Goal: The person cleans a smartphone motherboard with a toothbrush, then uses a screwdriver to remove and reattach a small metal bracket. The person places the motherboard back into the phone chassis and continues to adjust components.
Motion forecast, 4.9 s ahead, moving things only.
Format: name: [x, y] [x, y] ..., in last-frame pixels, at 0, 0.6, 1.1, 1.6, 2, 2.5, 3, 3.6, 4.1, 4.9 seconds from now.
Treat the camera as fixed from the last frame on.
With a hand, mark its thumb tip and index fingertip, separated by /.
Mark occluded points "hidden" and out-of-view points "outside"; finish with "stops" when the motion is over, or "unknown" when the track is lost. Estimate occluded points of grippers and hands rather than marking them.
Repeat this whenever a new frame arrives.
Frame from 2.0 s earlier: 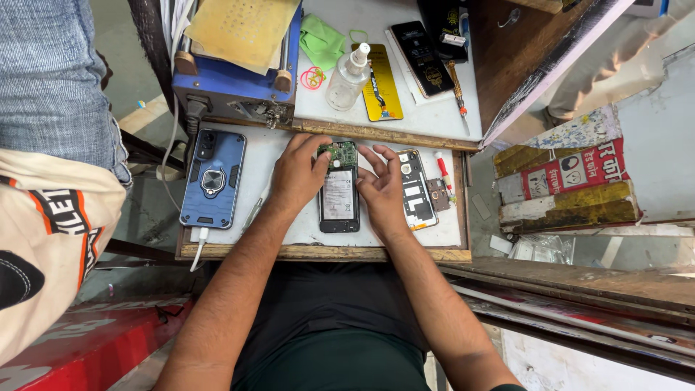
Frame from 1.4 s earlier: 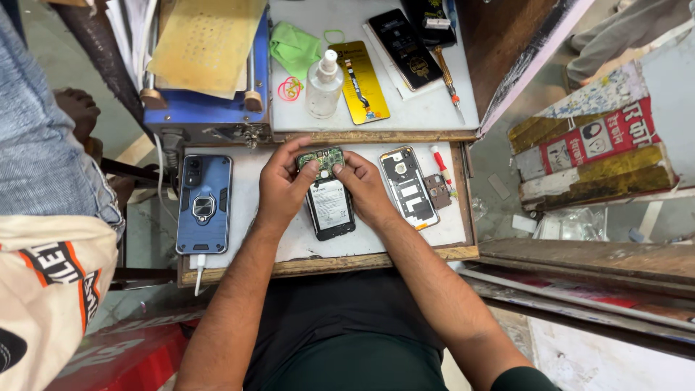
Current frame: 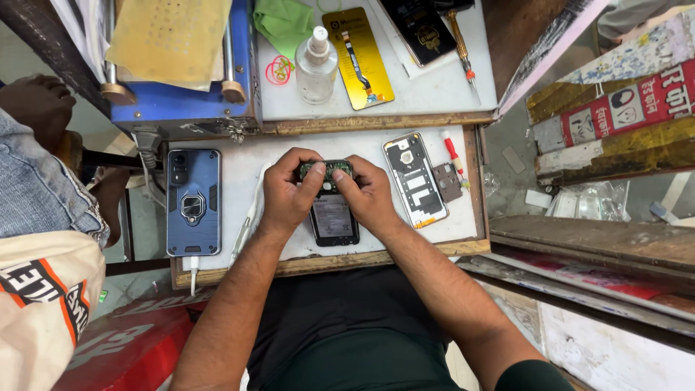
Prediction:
opened smartphone with green motherboard: [331, 203] [336, 189] [337, 186] [335, 186] [334, 187] [333, 188] [331, 188] [330, 177] [334, 180] [338, 183]
left hand: [322, 166]/[320, 165] [308, 162]/[322, 148] [330, 173]/[327, 143] [339, 173]/[329, 143] [336, 173]/[322, 138] [337, 177]/[323, 139] [333, 173]/[321, 145] [333, 167]/[317, 137] [338, 171]/[321, 142] [341, 176]/[321, 150]
right hand: [336, 173]/[336, 179] [353, 160]/[343, 162] [357, 156]/[346, 155] [363, 155]/[343, 162] [368, 155]/[341, 160] [366, 157]/[341, 164] [361, 165]/[338, 158] [355, 168]/[345, 140] [357, 165]/[344, 154] [367, 164]/[356, 158]

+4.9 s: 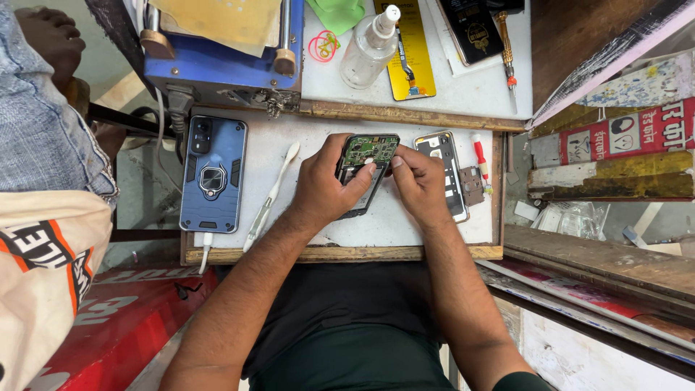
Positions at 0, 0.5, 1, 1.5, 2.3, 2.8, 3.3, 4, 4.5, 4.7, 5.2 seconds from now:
opened smartphone with green motherboard: [364, 174] [365, 175] [363, 174] [353, 175] [348, 180] [347, 180] [350, 179] [347, 178] [348, 179] [343, 178] [357, 184]
left hand: [370, 167]/[354, 137] [371, 168]/[354, 139] [372, 165]/[355, 133] [367, 165]/[343, 110] [368, 171]/[353, 130] [364, 173]/[353, 129] [368, 166]/[353, 125] [368, 165]/[354, 123] [363, 158]/[344, 126] [359, 156]/[342, 111] [358, 210]/[362, 157]
right hand: [395, 158]/[383, 150] [396, 163]/[389, 148] [391, 156]/[391, 145] [383, 160]/[379, 145] [376, 173]/[375, 148] [373, 175]/[372, 150] [375, 172]/[375, 146] [373, 169]/[373, 144] [372, 166]/[370, 141] [372, 160]/[370, 134] [422, 156]/[415, 132]

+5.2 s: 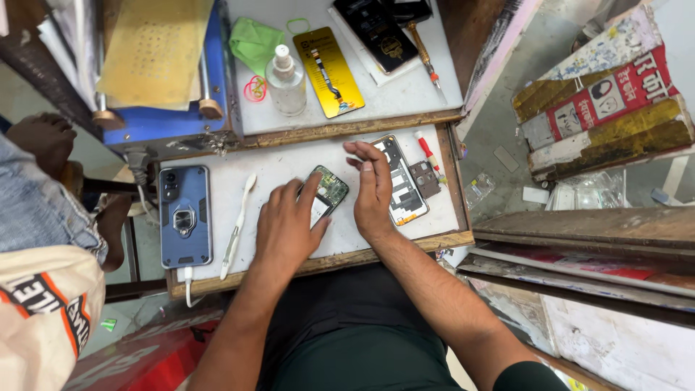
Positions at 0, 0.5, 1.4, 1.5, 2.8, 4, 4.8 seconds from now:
opened smartphone with green motherboard: [318, 199] [306, 205] [311, 203] [311, 202] [305, 201] stops
white toothbrush: [239, 225] [239, 225] [239, 225] [239, 225] [228, 206] [246, 217] [218, 197]
red and white screwdriver: [430, 156] [430, 156] [430, 156] [430, 156] [430, 156] [430, 156] [440, 147]
left hand: [326, 222]/[316, 174] [310, 226]/[331, 189] [313, 226]/[296, 190] [313, 226]/[297, 190] [254, 213]/[241, 211] [255, 206]/[253, 193] [231, 210]/[211, 188]
right hand: [366, 161]/[355, 141] [343, 179]/[330, 171] [419, 189]/[420, 171] [422, 188]/[422, 171] [346, 216]/[346, 198] [343, 218]/[341, 198] [444, 161]/[448, 142]

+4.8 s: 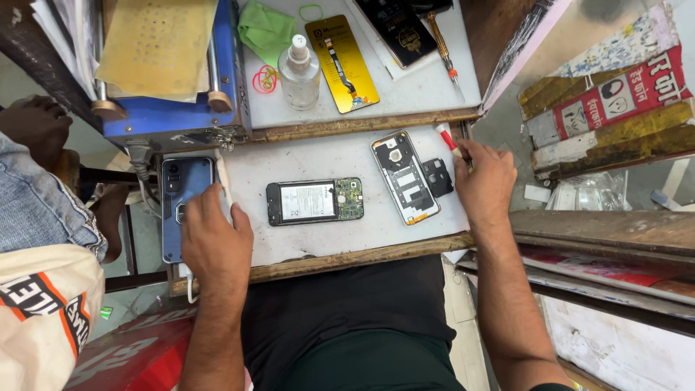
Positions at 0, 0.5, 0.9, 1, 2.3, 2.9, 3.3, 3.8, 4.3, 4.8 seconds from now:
red and white screwdriver: [453, 146] [321, 206] [313, 208] [313, 209] [293, 191] [262, 190] stops
metal tweezers: [458, 89] [458, 89] [458, 89] [458, 89] [460, 96] [460, 97] [377, 238] [314, 211] [336, 192] [335, 201]
gold and orange screwdriver: [442, 48] [442, 48] [442, 48] [442, 48] [442, 48] [450, 48] [467, 51] stops
left hand: [236, 207]/[215, 184] [336, 205]/[341, 193] [329, 199]/[324, 192] [329, 198]/[323, 195] [296, 195]/[292, 170] [257, 224]/[259, 200] [357, 257]/[356, 237] [330, 210]/[331, 208] [347, 202]/[345, 199] [348, 208]/[346, 206]
right hand: [456, 161]/[461, 141] [351, 217]/[350, 201] [348, 218]/[345, 198] [348, 218]/[345, 198] [453, 102]/[463, 90] [459, 97]/[470, 101] [397, 238]/[400, 236] [362, 208]/[358, 197] stops

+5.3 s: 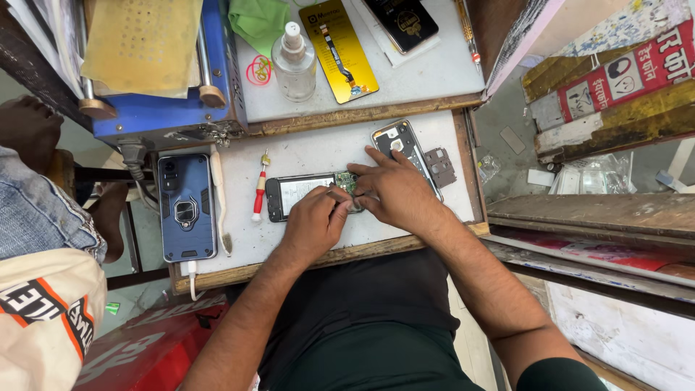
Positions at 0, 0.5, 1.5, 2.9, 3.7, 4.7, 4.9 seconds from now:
metal tweezers: [336, 197] [344, 203] [319, 210] [325, 219] [324, 214] [311, 217] [312, 223]
left hand: [350, 202]/[346, 201] [352, 208]/[349, 206] [333, 204]/[330, 201] [339, 208]/[335, 205] [339, 208]/[334, 203] [327, 210]/[320, 209] [330, 215]/[321, 216]
right hand: [359, 201]/[361, 195] [359, 206]/[362, 197] [356, 228]/[352, 203] [354, 228]/[354, 203] [356, 222]/[353, 204] stops

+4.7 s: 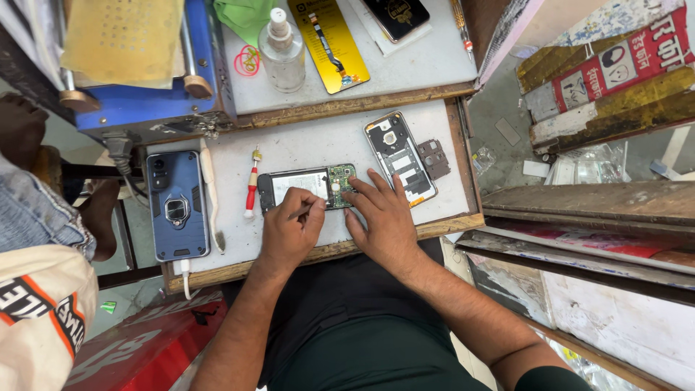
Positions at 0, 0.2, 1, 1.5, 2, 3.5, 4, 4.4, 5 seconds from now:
metal tweezers: [304, 210] [305, 216] [252, 161] stops
left hand: [321, 202]/[313, 202] [324, 208]/[315, 209] [229, 194]/[238, 173] [185, 127]/[177, 128] [320, 202]/[315, 198] [275, 210]/[271, 192] [291, 218]/[287, 208] [288, 196]/[285, 185] [290, 209]/[287, 203]
right hand: [349, 214]/[346, 196] [349, 215]/[347, 196] [348, 214]/[345, 196] [347, 214]/[345, 195] [347, 216]/[345, 196] [335, 218]/[328, 199] [318, 244]/[308, 209] [307, 228]/[309, 189] [311, 227]/[307, 204]

